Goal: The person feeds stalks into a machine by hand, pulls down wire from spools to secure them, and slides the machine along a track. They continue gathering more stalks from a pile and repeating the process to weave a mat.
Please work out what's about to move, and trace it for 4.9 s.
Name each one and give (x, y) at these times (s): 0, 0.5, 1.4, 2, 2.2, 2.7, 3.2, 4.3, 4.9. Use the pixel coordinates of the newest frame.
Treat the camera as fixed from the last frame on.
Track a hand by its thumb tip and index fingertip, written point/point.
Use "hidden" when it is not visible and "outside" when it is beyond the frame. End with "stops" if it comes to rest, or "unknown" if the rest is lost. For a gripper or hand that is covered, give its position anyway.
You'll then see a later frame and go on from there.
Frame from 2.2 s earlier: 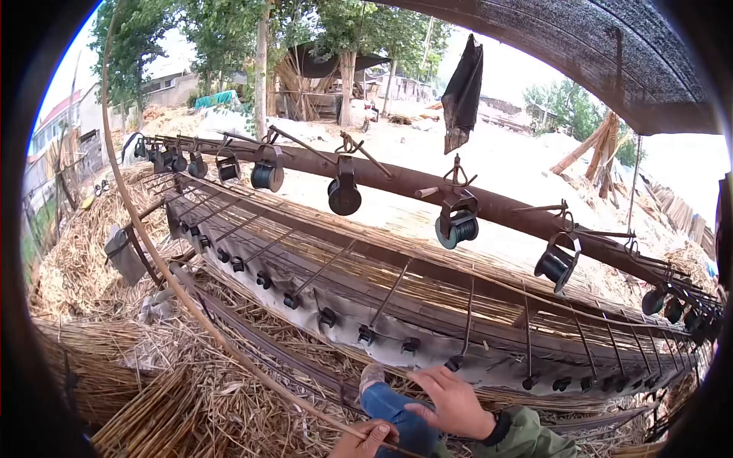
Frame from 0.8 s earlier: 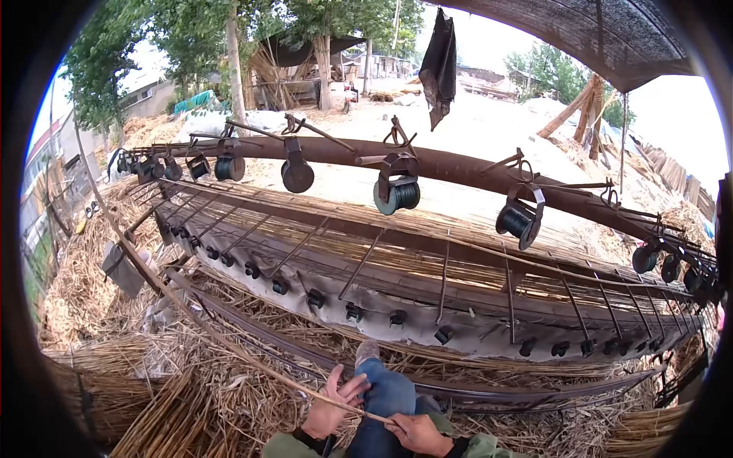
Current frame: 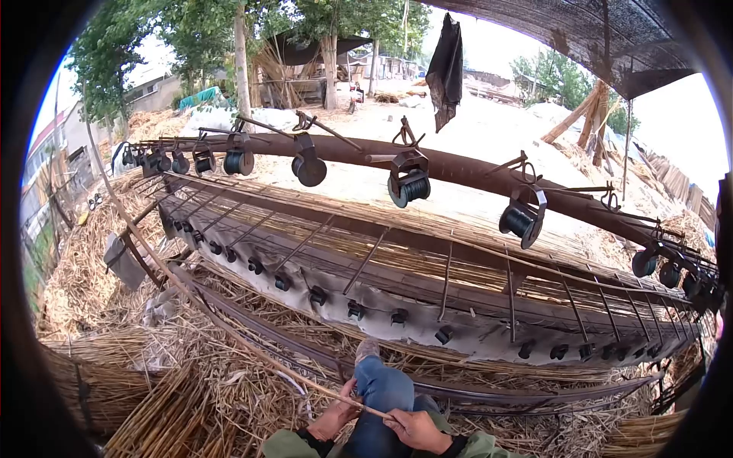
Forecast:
long reed stalk: (218, 324) (225, 330) (270, 358) (300, 374) (309, 385) (299, 375) (302, 389) (324, 391) (347, 400)
left hand: (353, 398)/(354, 384) (315, 387)/(327, 360) (353, 392)/(374, 403) (352, 398)/(371, 398) (337, 395)/(357, 398) (349, 399)/(368, 400) (343, 404)/(371, 408) (356, 401)/(371, 406) (392, 425)/(395, 420)
right hand: (387, 422)/(389, 418) (386, 424)/(389, 419) (437, 435)/(438, 427) (457, 437)/(459, 431) (444, 437)/(447, 431) stops

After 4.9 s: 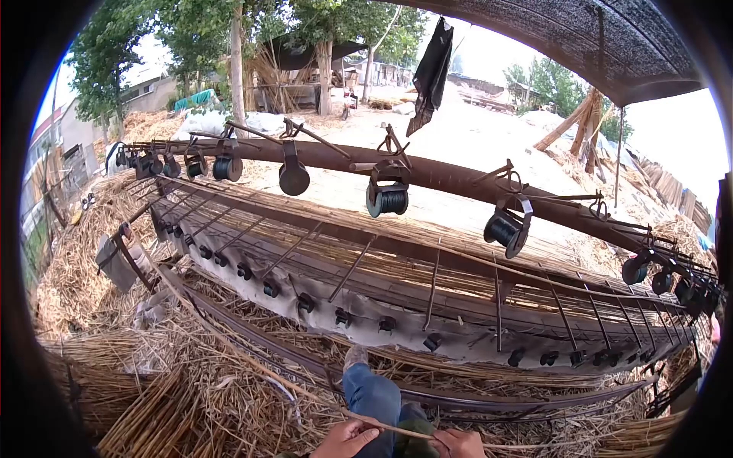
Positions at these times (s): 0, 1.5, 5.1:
long reed stalk: (332, 406) (358, 423) (580, 358)
left hand: (377, 432)/(380, 428) (383, 436)/(388, 430) (338, 364)/(363, 371)
right hand: (433, 443)/(438, 437) (433, 446)/(436, 439) (596, 371)/(608, 357)

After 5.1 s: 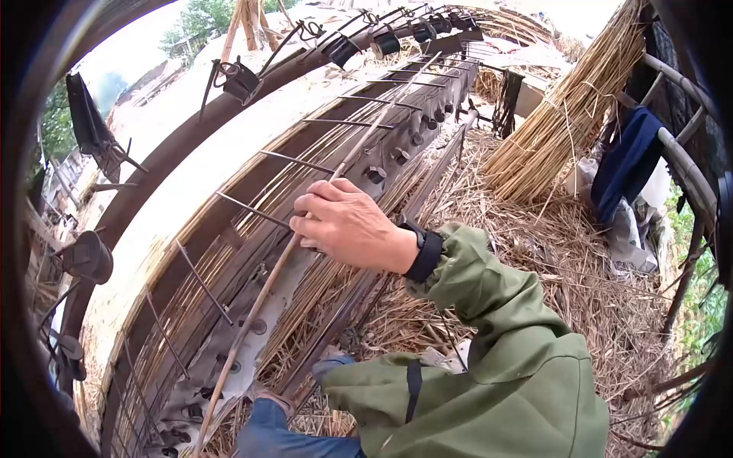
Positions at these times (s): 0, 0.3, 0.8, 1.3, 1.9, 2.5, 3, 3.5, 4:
long reed stalk: (292, 244) (293, 236) (292, 252) (137, 359) (139, 367) hidden hidden hidden hidden
left hand: outside (199, 418)/(212, 402) (217, 450)/(221, 437) (251, 444)/(253, 435) outside unknown
right hand: (309, 245)/(298, 222) (254, 344)/(240, 332) (243, 372)/(234, 362) (177, 284)/(174, 277) (177, 311)/(166, 295) (179, 328)/(188, 331) (179, 294)/(187, 296) (185, 287)/(193, 290) (240, 413)/(230, 405)

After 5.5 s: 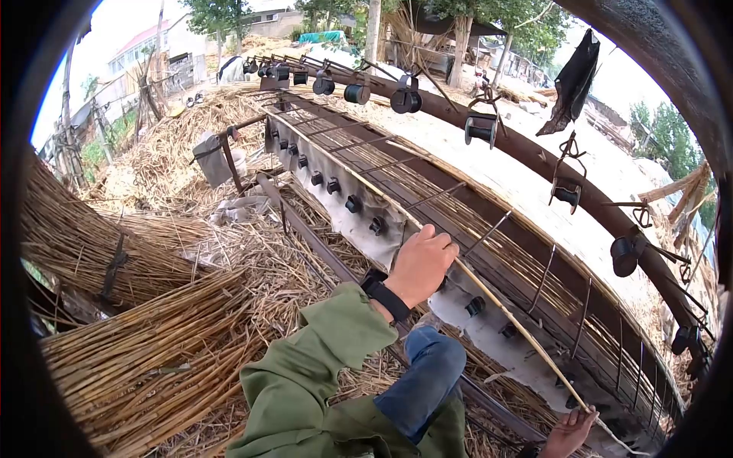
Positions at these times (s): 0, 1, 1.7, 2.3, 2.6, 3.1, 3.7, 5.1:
long reed stalk: (452, 254) (566, 358) (603, 318) (621, 336) hidden hidden hidden hidden
left hand: (444, 259)/(455, 250) (490, 297)/(507, 280) (453, 376)/(470, 364) (453, 382)/(464, 364) (435, 398)/(450, 379) (459, 375)/(470, 354) (448, 380)/(464, 360) unknown
right hand: (600, 412)/(585, 415) (621, 417)/(617, 410) (621, 336)/(616, 335) (497, 412)/(489, 414) (494, 418)/(487, 418) (476, 410)/(472, 410) (510, 396)/(508, 394) unknown

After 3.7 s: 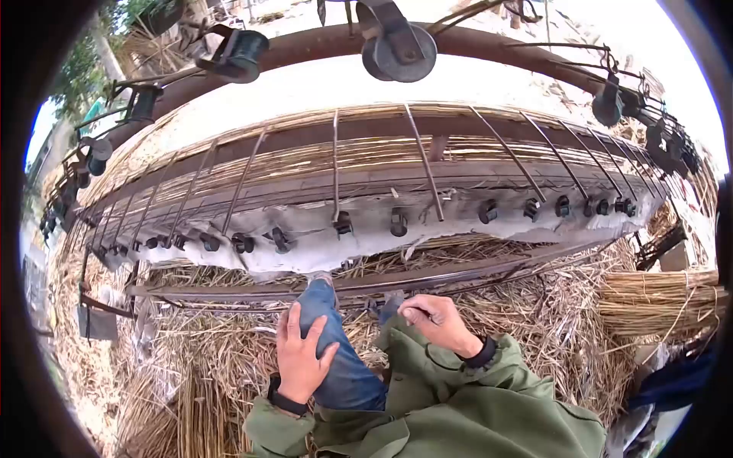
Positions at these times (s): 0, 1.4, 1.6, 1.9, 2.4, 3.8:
long reed stalk: hidden hidden hidden outside outside (242, 366)

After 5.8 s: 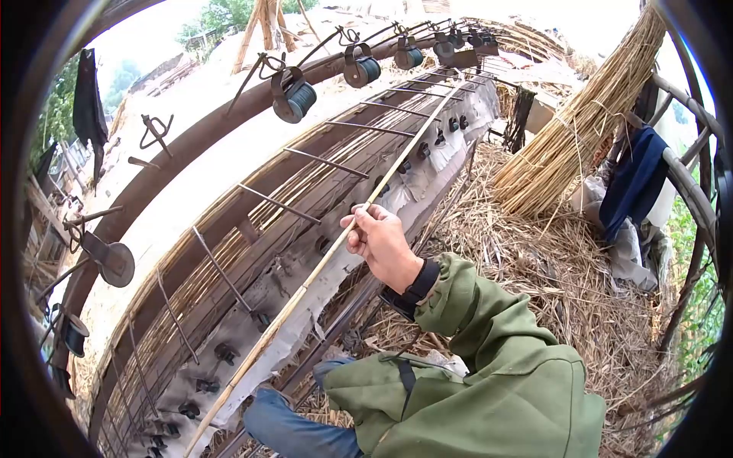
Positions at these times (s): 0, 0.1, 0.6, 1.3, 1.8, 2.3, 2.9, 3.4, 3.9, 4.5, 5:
long reed stalk: hidden hidden (274, 240) (138, 347) (154, 324) (152, 326) (161, 294) (166, 289) stops

